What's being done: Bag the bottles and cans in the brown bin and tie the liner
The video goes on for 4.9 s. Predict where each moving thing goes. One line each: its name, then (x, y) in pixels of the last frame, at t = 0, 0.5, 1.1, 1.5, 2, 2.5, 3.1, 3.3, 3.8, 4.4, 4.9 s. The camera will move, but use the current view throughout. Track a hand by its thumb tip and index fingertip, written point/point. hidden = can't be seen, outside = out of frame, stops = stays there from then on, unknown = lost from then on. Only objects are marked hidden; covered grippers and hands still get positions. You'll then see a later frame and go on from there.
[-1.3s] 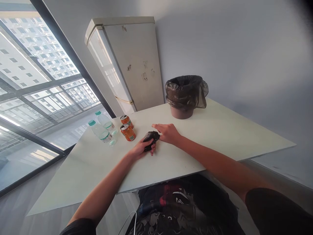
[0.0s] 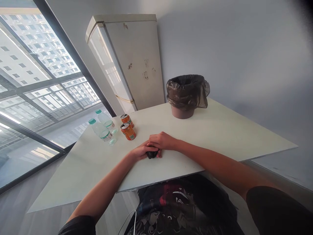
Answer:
crumpled black plastic bag: (152, 151) (152, 152) (153, 144) (153, 144) (152, 145) (154, 134) (154, 129) (155, 128) (157, 127) (193, 127) (203, 126)
left hand: (159, 150)/(158, 151) (161, 150)/(157, 155) (160, 148)/(152, 150) (159, 151)/(151, 151) (160, 145)/(157, 150) (154, 136)/(154, 139) (151, 133)/(151, 136) (151, 133)/(152, 136) (153, 135)/(151, 139) (154, 139)/(153, 142) (154, 139)/(150, 144)
right hand: (148, 144)/(152, 146) (148, 143)/(152, 146) (149, 142)/(152, 145) (148, 145)/(153, 146) (149, 140)/(154, 144) (152, 128)/(155, 132) (155, 123)/(156, 126) (154, 129)/(154, 129) (156, 125)/(155, 122) (191, 126)/(192, 123) (197, 122)/(201, 120)

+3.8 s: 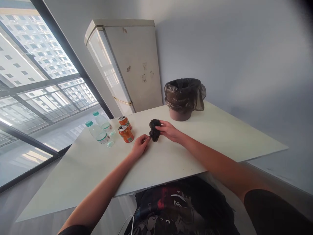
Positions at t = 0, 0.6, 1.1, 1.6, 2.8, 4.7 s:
crumpled black plastic bag: (155, 129) (190, 129) (200, 128) stops
left hand: (151, 137)/(149, 141) (152, 141)/(151, 145) (152, 141)/(148, 147) (152, 140)/(143, 146) (151, 141)/(144, 146) unknown
right hand: (154, 127)/(153, 125) (188, 129)/(189, 125) (194, 124)/(197, 122) (191, 104)/(195, 110) (155, 148)/(163, 146) (153, 145)/(156, 147)

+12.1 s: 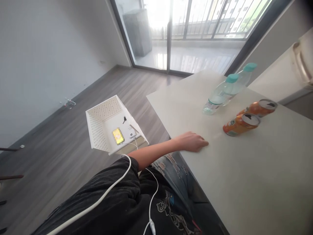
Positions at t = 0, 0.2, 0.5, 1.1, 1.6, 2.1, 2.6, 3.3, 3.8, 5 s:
left hand: (200, 145)/(200, 148) (199, 144)/(200, 146) (199, 144)/(199, 146) (199, 138)/(198, 142) (201, 137)/(200, 142) (202, 137)/(198, 141) (200, 138)/(197, 142) (198, 145)/(192, 141) (196, 144)/(192, 142) (196, 143)/(191, 141)

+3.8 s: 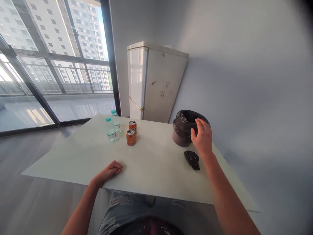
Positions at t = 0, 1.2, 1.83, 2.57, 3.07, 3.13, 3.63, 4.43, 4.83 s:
clear bottle with teal cap: (111, 131) (111, 131) (111, 131) (111, 131) (102, 130) (101, 129) (107, 145) (117, 154) (115, 154)
left hand: (119, 172)/(115, 174) (117, 172)/(114, 173) (115, 164)/(110, 166) (120, 137)/(104, 128) (111, 134)/(108, 133) (108, 134)/(108, 133) (95, 147)/(109, 150) (113, 153)/(117, 160) (111, 154)/(117, 160)
right hand: (194, 129)/(195, 121) (197, 178)/(200, 183) (224, 198)/(229, 213) unknown

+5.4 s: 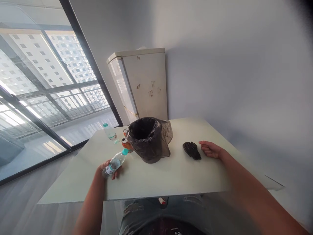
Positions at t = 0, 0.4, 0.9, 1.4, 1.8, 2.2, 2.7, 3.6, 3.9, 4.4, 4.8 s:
clear bottle with teal cap: (115, 163) (115, 165) (114, 164) (101, 159) (109, 123) (150, 128) (150, 134) stops
clear bottle with teal cap: (111, 133) (111, 133) (111, 133) (111, 133) (111, 133) (111, 133) (111, 133) (95, 116) (124, 116) (144, 129) (144, 129)
left hand: (111, 163)/(120, 169) (110, 167)/(119, 170) (109, 164)/(118, 171) (92, 163)/(108, 164) (107, 128)/(114, 127) (147, 136)/(146, 126) (102, 121)/(93, 120) (99, 117)/(85, 113) (126, 118)/(117, 106) (132, 122)/(130, 117) (126, 143)/(120, 134)

